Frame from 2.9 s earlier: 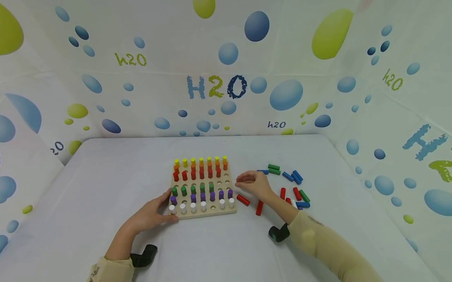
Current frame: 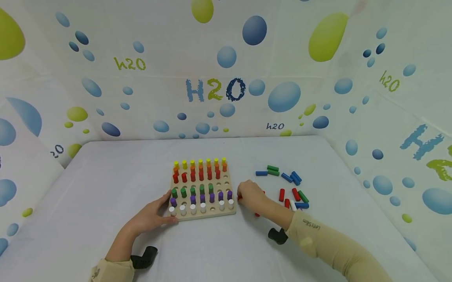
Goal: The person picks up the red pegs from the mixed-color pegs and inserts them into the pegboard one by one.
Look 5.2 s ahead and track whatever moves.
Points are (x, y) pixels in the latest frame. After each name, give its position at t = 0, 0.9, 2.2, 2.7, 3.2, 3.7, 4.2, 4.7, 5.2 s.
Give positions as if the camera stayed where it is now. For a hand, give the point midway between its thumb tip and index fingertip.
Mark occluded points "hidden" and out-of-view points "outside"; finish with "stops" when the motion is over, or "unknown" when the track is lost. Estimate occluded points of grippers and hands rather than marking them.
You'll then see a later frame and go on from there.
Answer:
red peg: hidden (241, 195) (243, 186) (241, 184) (238, 182) (233, 180) (229, 176) stops
right hand: (233, 199) (234, 197) (236, 184) (235, 181) (232, 179) (227, 177) (223, 172) stops

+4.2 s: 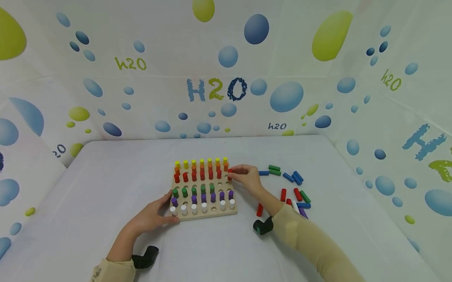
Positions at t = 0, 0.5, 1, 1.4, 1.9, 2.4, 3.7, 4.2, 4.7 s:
right hand: (224, 172) (222, 170) (221, 171) (221, 172) (221, 173) (224, 172) (239, 177) (243, 182) (249, 193)

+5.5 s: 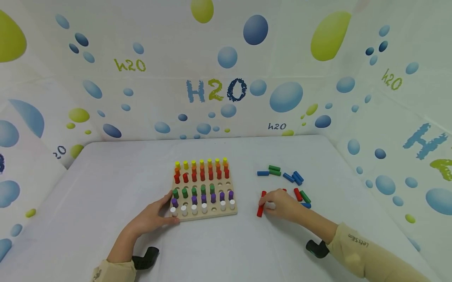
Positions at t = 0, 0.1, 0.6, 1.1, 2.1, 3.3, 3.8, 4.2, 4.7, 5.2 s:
red peg: (261, 210) (260, 210) (259, 212) (258, 213) (259, 206) (256, 198) (250, 192) (243, 186) (235, 182) (227, 180)
right hand: (256, 208) (255, 210) (254, 212) (251, 216) (251, 209) (249, 199) (242, 193) (237, 187) (228, 182) (221, 180)

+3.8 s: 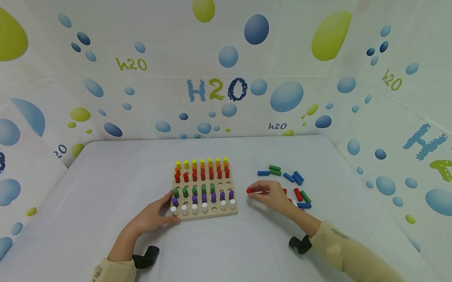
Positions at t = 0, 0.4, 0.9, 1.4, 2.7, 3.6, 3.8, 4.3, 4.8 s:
red peg: (250, 191) (244, 186) (235, 181) (228, 179) (209, 178) (194, 179) (189, 179) (180, 179) (177, 180)
right hand: (242, 193) (237, 186) (228, 181) (221, 180) (203, 179) (187, 181) (183, 181) (175, 181) (172, 180)

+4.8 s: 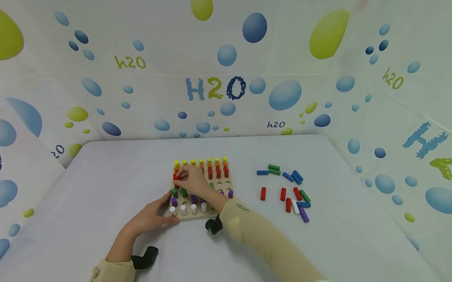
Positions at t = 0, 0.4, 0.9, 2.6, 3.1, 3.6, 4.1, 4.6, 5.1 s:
red peg: (176, 179) (175, 181) (175, 182) (174, 196) stops
right hand: (170, 180) (170, 182) (168, 183) (179, 192) (196, 187) (209, 187) (228, 189) (243, 191) (260, 197)

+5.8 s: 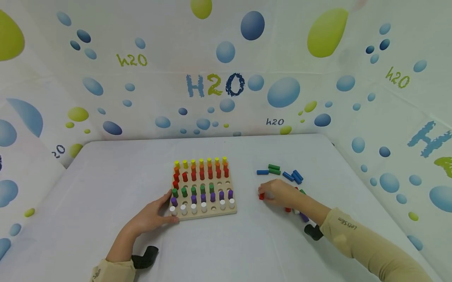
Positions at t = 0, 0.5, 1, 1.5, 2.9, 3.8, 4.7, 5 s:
red peg: (261, 196) (262, 197) (263, 197) (263, 195) (255, 176) (234, 173) (218, 174) (211, 174)
right hand: (255, 198) (254, 200) (257, 199) (256, 198) (251, 176) (230, 173) (212, 174) (205, 175)

